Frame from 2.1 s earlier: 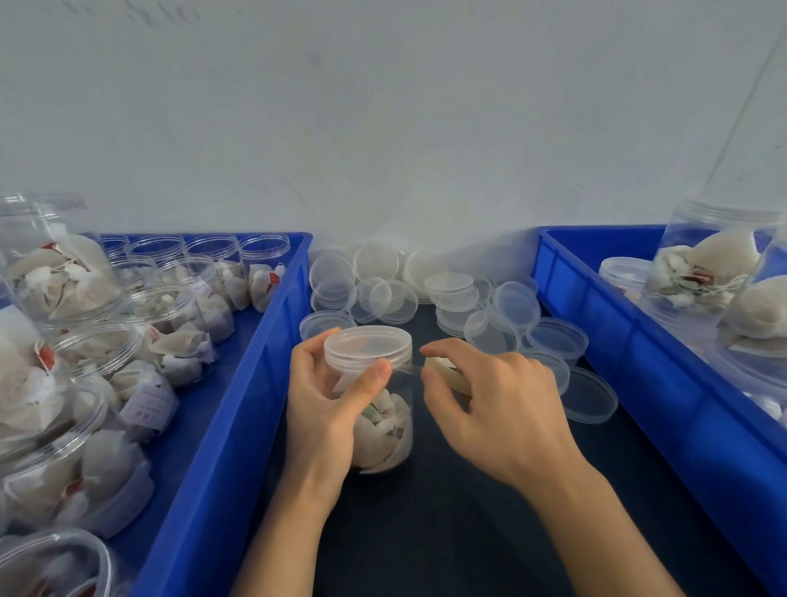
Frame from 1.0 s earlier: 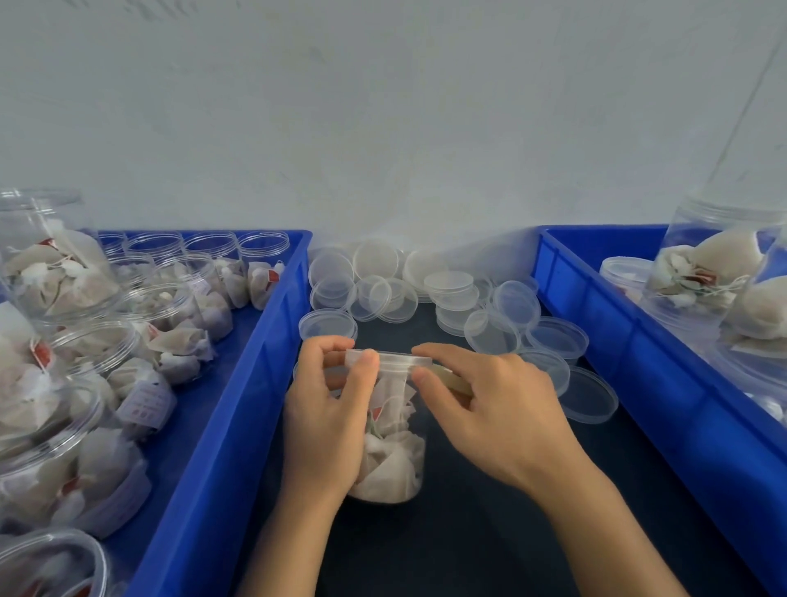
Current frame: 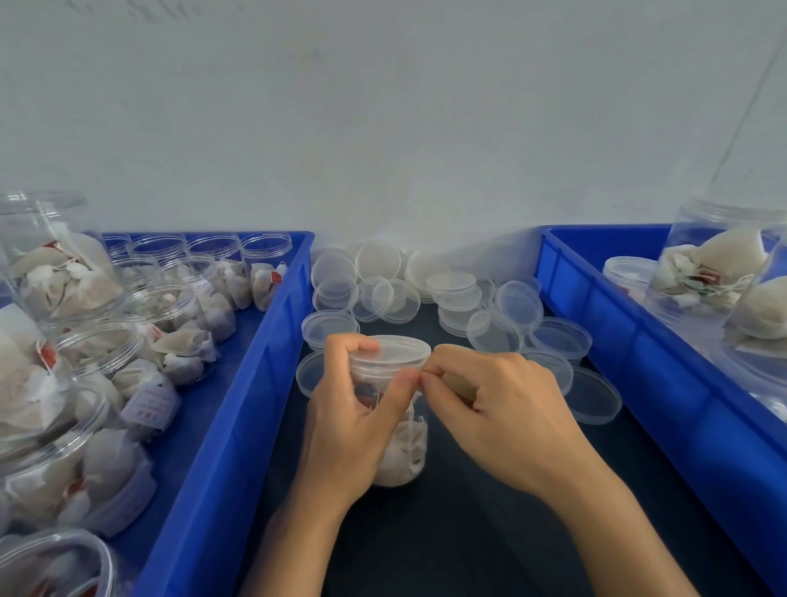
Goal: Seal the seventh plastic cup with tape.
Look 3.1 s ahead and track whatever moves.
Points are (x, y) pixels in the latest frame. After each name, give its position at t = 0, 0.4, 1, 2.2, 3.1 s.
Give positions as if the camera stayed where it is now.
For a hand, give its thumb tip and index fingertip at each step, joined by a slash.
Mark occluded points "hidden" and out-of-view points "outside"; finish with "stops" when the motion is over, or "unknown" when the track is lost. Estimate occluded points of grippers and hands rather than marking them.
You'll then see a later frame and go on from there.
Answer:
clear lidded plastic cup with sachets: (389, 410) (394, 422) (391, 431) (367, 396) (423, 375)
left hand: (414, 371)/(383, 346) (397, 368)/(379, 359) (373, 372)/(371, 366) (398, 377)/(350, 348) (461, 438)/(415, 348)
right hand: (426, 375)/(434, 394) (433, 382)/(451, 407) (455, 363)/(450, 376) (433, 394)/(424, 365) (400, 395)/(413, 314)

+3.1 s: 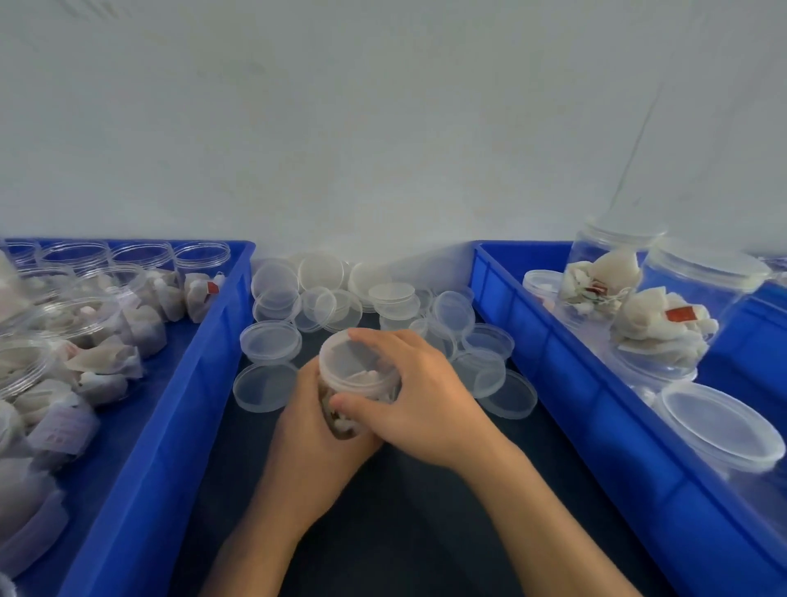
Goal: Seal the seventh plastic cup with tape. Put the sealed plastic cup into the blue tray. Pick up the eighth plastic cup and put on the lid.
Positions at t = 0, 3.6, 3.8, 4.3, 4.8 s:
clear plastic cup with sachets and label: (89, 351) (116, 284) (192, 237) (301, 381) (309, 378)
left hand: (394, 440)/(351, 357) (326, 341)/(298, 302) (282, 362)/(233, 326) (354, 405)/(277, 336) (356, 409)/(281, 340)
right hand: (335, 402)/(349, 325) (190, 280)/(168, 286) (258, 240)/(245, 237) (344, 396)/(331, 399) (393, 360)/(414, 323)

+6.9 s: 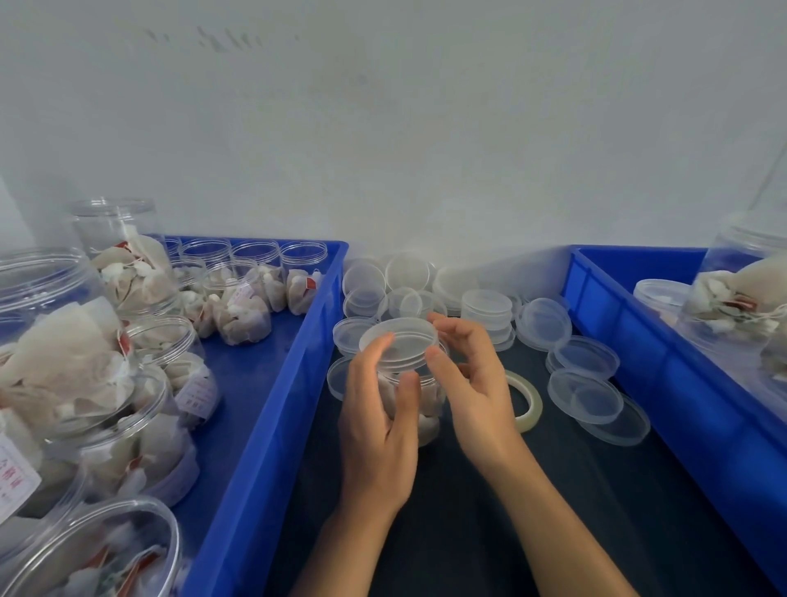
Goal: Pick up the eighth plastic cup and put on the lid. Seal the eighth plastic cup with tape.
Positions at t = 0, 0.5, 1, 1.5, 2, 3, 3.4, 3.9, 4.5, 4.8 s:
roll of clear tape: (508, 401) (508, 401) (508, 401) (508, 401) (508, 401) (508, 401) (508, 401) (496, 395) (487, 391) (486, 394)
clear plastic cup with sachets and label: (409, 391) (410, 389) (410, 389) (408, 389) (410, 383) (417, 383) (416, 384) (397, 380) stops
translucent round plastic lid: (400, 341) (410, 349) (410, 354) (410, 354) (410, 353) (420, 354) (417, 353) (398, 345) stops
left hand: (411, 374)/(398, 335) (409, 370)/(364, 323) (404, 374)/(378, 338) (386, 373)/(387, 340) (447, 403)/(394, 339) (450, 415)/(404, 343) (433, 398)/(409, 346) (437, 399)/(366, 338) (436, 397)/(363, 333) (435, 397)/(361, 333)
right hand: (430, 349)/(432, 324) (435, 368)/(431, 334) (421, 382)/(429, 346) (404, 382)/(430, 349) (396, 385)/(415, 352) (402, 386)/(424, 361) (394, 381)/(422, 364) (453, 399)/(476, 359) (472, 391)/(450, 368) (465, 389)/(450, 377)

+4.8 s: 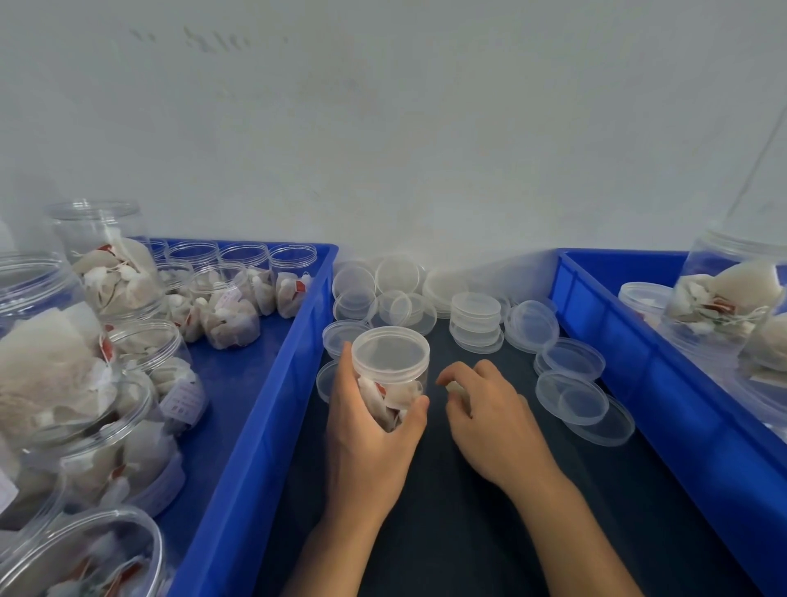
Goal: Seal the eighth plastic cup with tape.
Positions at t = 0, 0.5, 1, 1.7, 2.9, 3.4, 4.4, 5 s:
roll of clear tape: (475, 396) (469, 410) (470, 380) (475, 366) (469, 380) (459, 398) (459, 414) (456, 412)
left hand: (424, 400)/(350, 336) (423, 401)/(349, 339) (429, 403)/(419, 378) (433, 404)/(428, 388) (437, 408)/(430, 384) (432, 408)/(428, 406) (438, 410)/(430, 407) (425, 408)/(421, 417)
right hand: (454, 392)/(439, 379) (436, 416)/(436, 395) (449, 387)/(446, 361) (445, 413)/(448, 392) (444, 413)/(455, 396) (444, 415)/(447, 393) (453, 415)/(436, 420) (437, 410)/(429, 406)

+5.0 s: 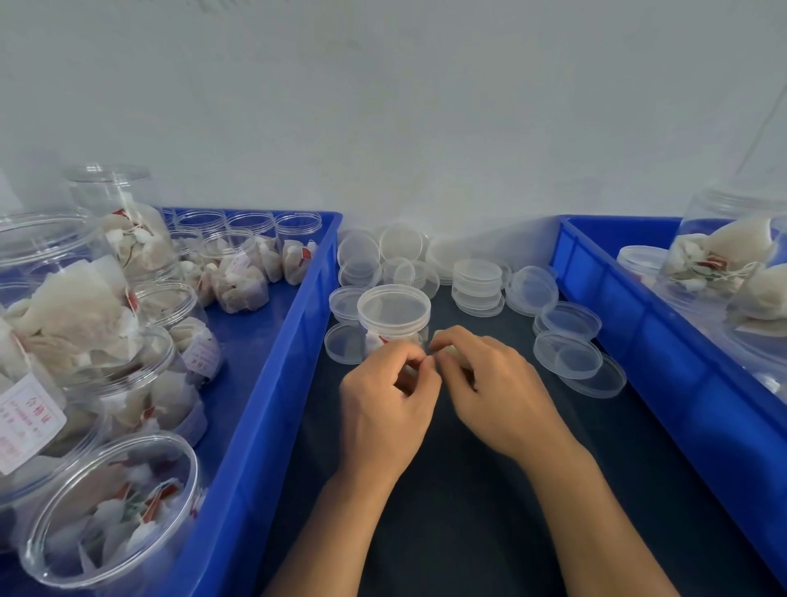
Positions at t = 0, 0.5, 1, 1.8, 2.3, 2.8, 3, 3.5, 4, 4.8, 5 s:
roll of clear tape: (457, 362) (454, 355) (460, 344) (479, 342) stops
clear plastic cup with sachets and label: (395, 337) (395, 337) (395, 337) (406, 350) (410, 353) (407, 355) (406, 356) (405, 356) (407, 357) stops
translucent round plastic lid: (393, 308) (393, 308) (393, 308) (409, 310) stops
left hand: (428, 359)/(424, 367) (418, 357)/(416, 364) (414, 348)/(396, 346) (433, 362)/(387, 293) (444, 344)/(391, 294) (423, 329)/(389, 295) (408, 331)/(388, 296) (436, 335)/(386, 294) (437, 333)/(388, 294) (420, 329)/(387, 298) (418, 330)/(390, 300)
right hand: (440, 360)/(432, 357) (448, 352)/(430, 346) (450, 346)/(444, 346) (452, 333)/(456, 336) (452, 333)/(457, 338) (447, 329)/(455, 337) (450, 328)/(456, 335) (451, 331)/(454, 338) (453, 331)/(455, 336) (442, 329)/(450, 330) (455, 330)/(452, 331)

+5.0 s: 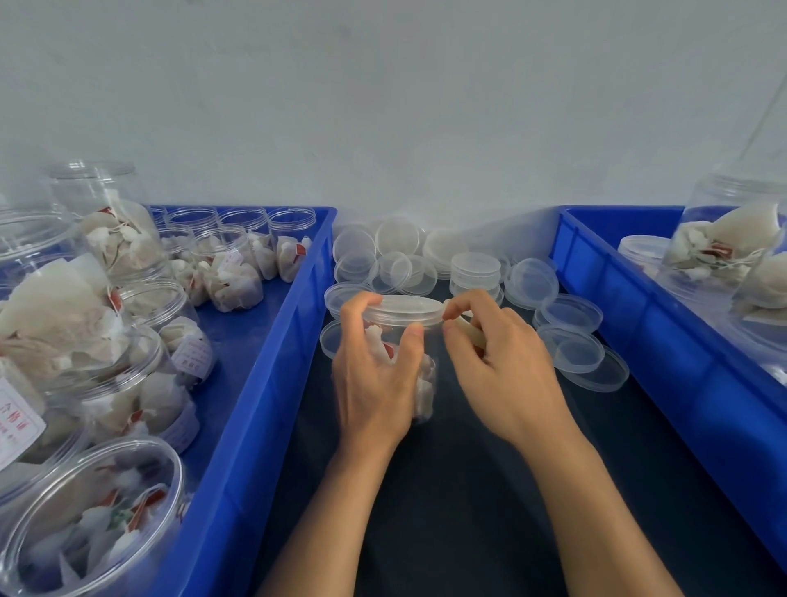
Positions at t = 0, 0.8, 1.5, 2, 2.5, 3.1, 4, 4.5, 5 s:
roll of clear tape: (475, 335) (476, 334) (484, 331) (483, 336) (486, 339) (484, 343) (475, 341) (488, 350) (485, 352)
clear plastic cup with sachets and label: (401, 359) (402, 370) (418, 373) (415, 373) (414, 376) (411, 380) (399, 369) (407, 376) (407, 380)
translucent round plastic lid: (406, 309) (408, 317) (424, 318) (422, 321) (423, 323) (422, 326) (406, 317) (414, 321) (415, 325)
left hand: (414, 325)/(384, 295) (408, 331)/(393, 301) (415, 320)/(414, 321) (431, 317)/(419, 320) (416, 317)/(420, 328) (410, 313)/(418, 322) (416, 316)/(381, 306) (416, 319)/(398, 311) (381, 314)/(403, 328)
right hand: (452, 325)/(449, 326) (451, 329)/(446, 311) (448, 326)/(448, 313) (473, 337)/(444, 311) (475, 340)/(444, 317) (463, 341)/(438, 317) (464, 335)/(437, 310) (462, 341)/(444, 314) (457, 339)/(440, 319)

